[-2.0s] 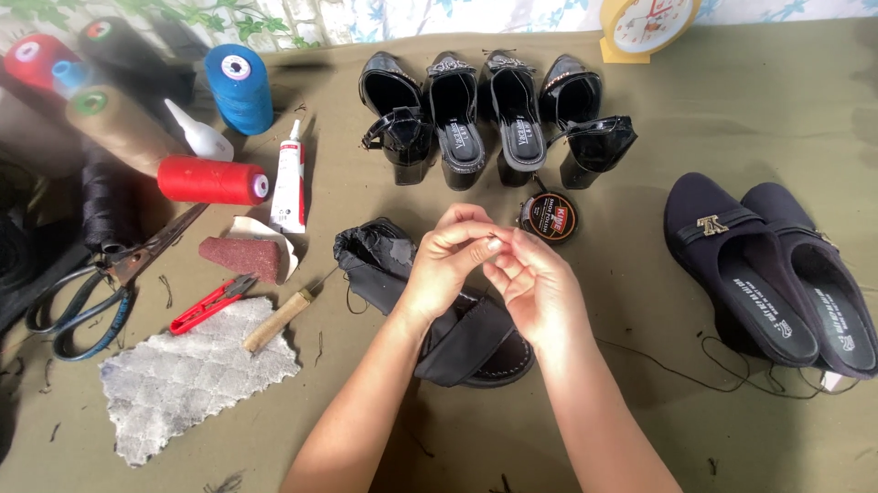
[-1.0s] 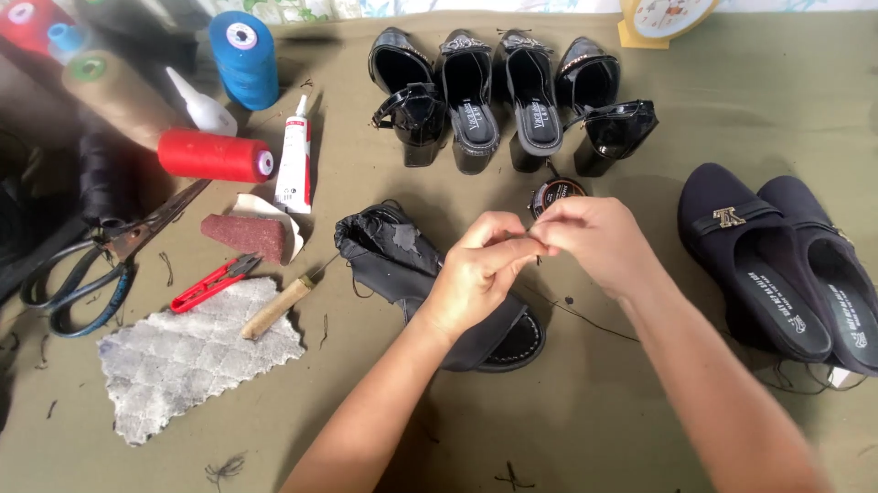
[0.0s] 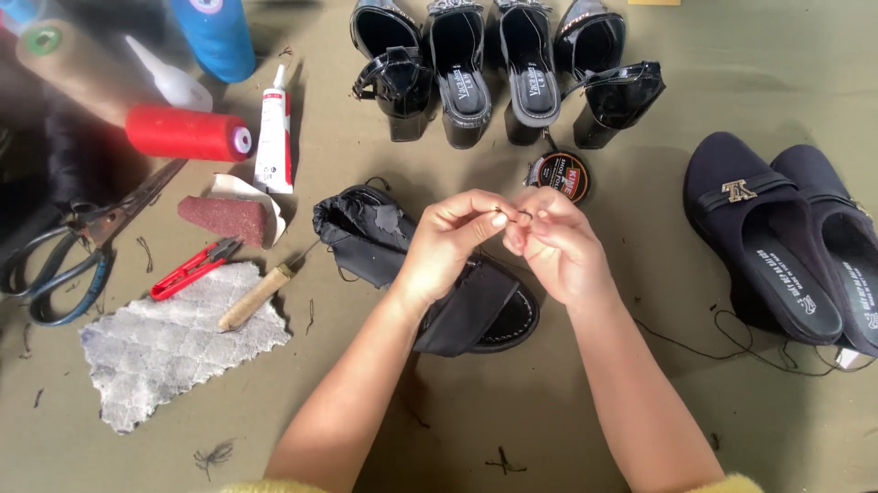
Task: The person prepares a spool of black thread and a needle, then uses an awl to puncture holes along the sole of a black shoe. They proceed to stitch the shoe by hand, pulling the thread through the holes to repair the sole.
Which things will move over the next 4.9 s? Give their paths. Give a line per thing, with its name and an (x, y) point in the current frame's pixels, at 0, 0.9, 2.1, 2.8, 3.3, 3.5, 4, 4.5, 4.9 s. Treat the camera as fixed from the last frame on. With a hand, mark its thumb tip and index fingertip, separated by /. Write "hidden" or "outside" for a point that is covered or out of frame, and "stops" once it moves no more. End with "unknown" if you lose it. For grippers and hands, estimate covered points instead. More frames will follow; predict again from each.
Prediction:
left hand: (509, 217)/(515, 215) (514, 212)/(518, 197) (509, 216)/(510, 220) (503, 213)/(503, 213) (507, 218)/(510, 220) (507, 217)/(509, 220) (501, 216)/(503, 218) (503, 215)/(506, 220) (509, 219)/(514, 223)
right hand: (534, 228)/(530, 219) (535, 216)/(527, 219) (527, 215)/(522, 211) (515, 211)/(527, 206) (521, 207)/(528, 206) (516, 208)/(523, 196) (520, 208)/(526, 205) (527, 204)/(529, 204) (528, 224)/(531, 230)

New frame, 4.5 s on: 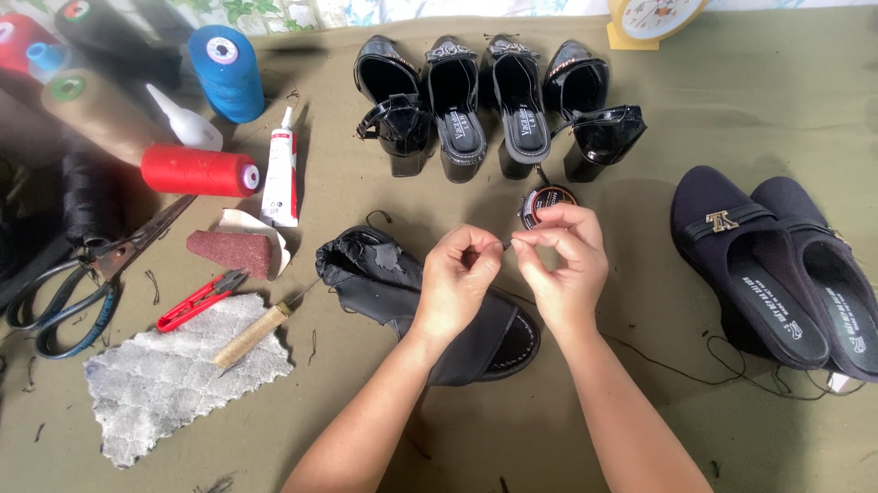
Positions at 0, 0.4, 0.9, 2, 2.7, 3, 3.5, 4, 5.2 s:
black thread: (508, 244) (513, 254) (510, 255) (510, 250) (514, 260) (510, 252) (504, 245) (510, 246) (512, 255)
left hand: (496, 247)/(499, 251) (501, 251)/(507, 254) (504, 249)/(512, 252) (500, 250)/(507, 245) (508, 258)/(511, 256) (503, 249)/(509, 250) (495, 245)/(501, 244) (505, 246)/(507, 229) (502, 250)/(499, 230)
right hand: (518, 237)/(521, 237) (520, 255)/(523, 261) (514, 255)/(517, 259) (521, 240)/(511, 246) (522, 252)/(517, 259) (518, 244)/(514, 247) (508, 256)/(505, 239) (520, 245)/(521, 238) (541, 251)/(534, 238)

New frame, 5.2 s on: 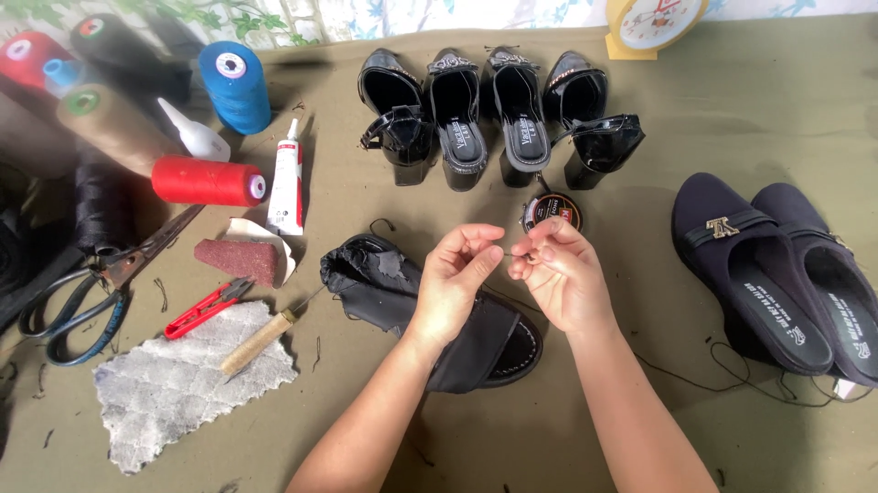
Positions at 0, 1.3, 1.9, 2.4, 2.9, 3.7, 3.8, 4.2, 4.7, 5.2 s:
left hand: (503, 250)/(500, 231) (502, 251)/(504, 249) (507, 254)/(509, 252) (509, 257)/(513, 263) (515, 263)/(529, 257) (501, 251)/(519, 262) (502, 249)/(517, 264) (513, 252)/(527, 273) stops
right hand: (541, 251)/(534, 238) (539, 259)/(529, 217) (507, 256)/(509, 245) (525, 244)/(525, 251) (534, 233)/(534, 239) (517, 247)/(512, 237) (514, 248)/(508, 236) (517, 248)/(525, 255) (525, 246)/(519, 238) (516, 252)/(519, 248)

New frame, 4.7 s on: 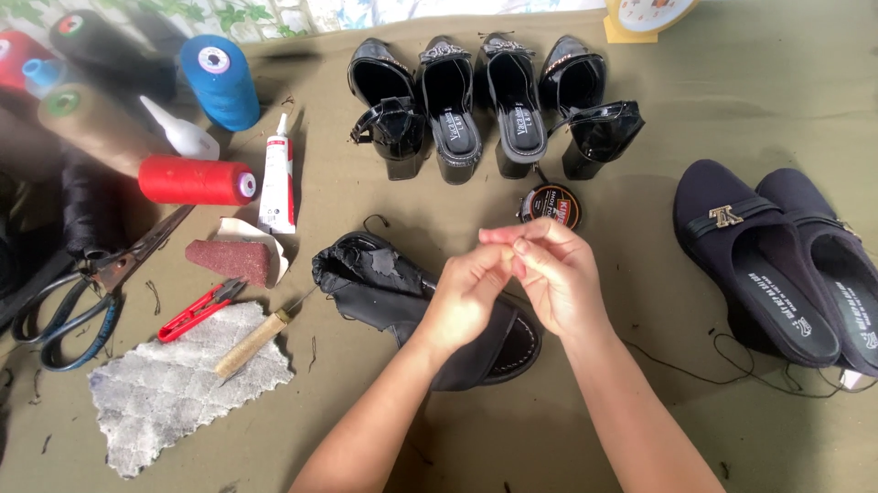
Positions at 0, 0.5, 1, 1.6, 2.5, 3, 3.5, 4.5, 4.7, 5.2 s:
black thread: (516, 246) (516, 240) (526, 238) (494, 239) (484, 250) (483, 248) (480, 246) (473, 246) (473, 246) (482, 239)
left hand: (510, 258)/(521, 278) (506, 252)/(519, 272) (520, 268)/(528, 290) (492, 249)/(502, 234) (476, 236)/(489, 239) (474, 237)/(485, 240) (472, 235)/(482, 238) (465, 230)/(475, 234) (465, 232)/(475, 235) (472, 226)/(482, 225)
right hand: (517, 242)/(511, 234) (508, 249)/(511, 245) (522, 244)/(527, 260) (493, 248)/(500, 251) (486, 259)/(493, 256) (482, 261)/(488, 256) (486, 256)/(492, 252) (492, 245)/(498, 240) stops

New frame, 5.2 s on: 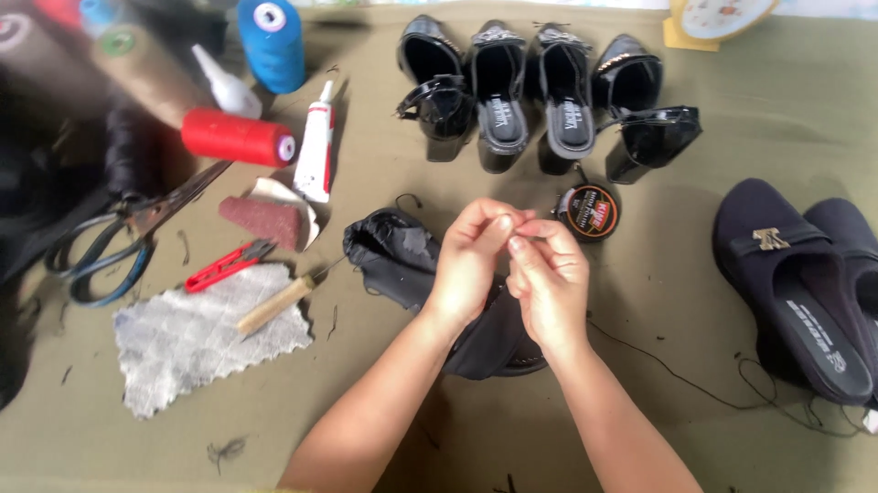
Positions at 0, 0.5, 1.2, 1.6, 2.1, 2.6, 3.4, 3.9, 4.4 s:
black thread: (514, 231) (511, 244) (515, 259) (517, 258) (528, 246) (526, 246) (518, 256) (524, 253) (536, 262)
red thread snips: (226, 266) (226, 266) (226, 266) (227, 268) (459, 291) (513, 273) (517, 266) (320, 292) (167, 313)
left hand: (506, 217)/(516, 217) (504, 231)/(515, 231) (232, 297)/(233, 270) (222, 292)/(220, 256) (467, 312)/(462, 264) (522, 280)/(513, 239) (522, 272)/(524, 235) (475, 255)/(484, 217) (171, 327)/(155, 278)
right hand: (522, 241)/(529, 235) (508, 249)/(514, 244) (509, 263)/(512, 260) (513, 266)/(518, 268) (527, 253)/(526, 249) (523, 247)/(522, 245) (513, 260)/(513, 263) (517, 255)/(509, 256) (542, 212)/(528, 213)

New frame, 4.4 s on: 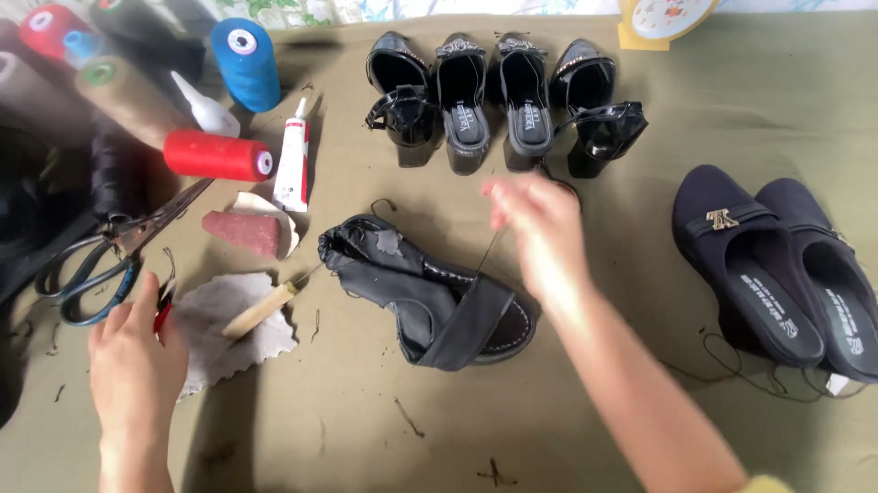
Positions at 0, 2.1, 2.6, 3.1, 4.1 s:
black thread: (494, 236) (617, 330) stops
red thread snips: (160, 310) (161, 336) stops
wooden-handled awl: (261, 310) (261, 310) (272, 302) (240, 354) (408, 353)
left hand: (164, 322)/(148, 277) (384, 358)/(370, 302) (273, 330)/(255, 284) (265, 349)/(271, 314) (408, 362)/(394, 345)
right hand: (499, 191)/(487, 194) (846, 312)/(838, 289) (444, 414)/(454, 316) (444, 398)/(466, 350) (443, 399)/(463, 348)

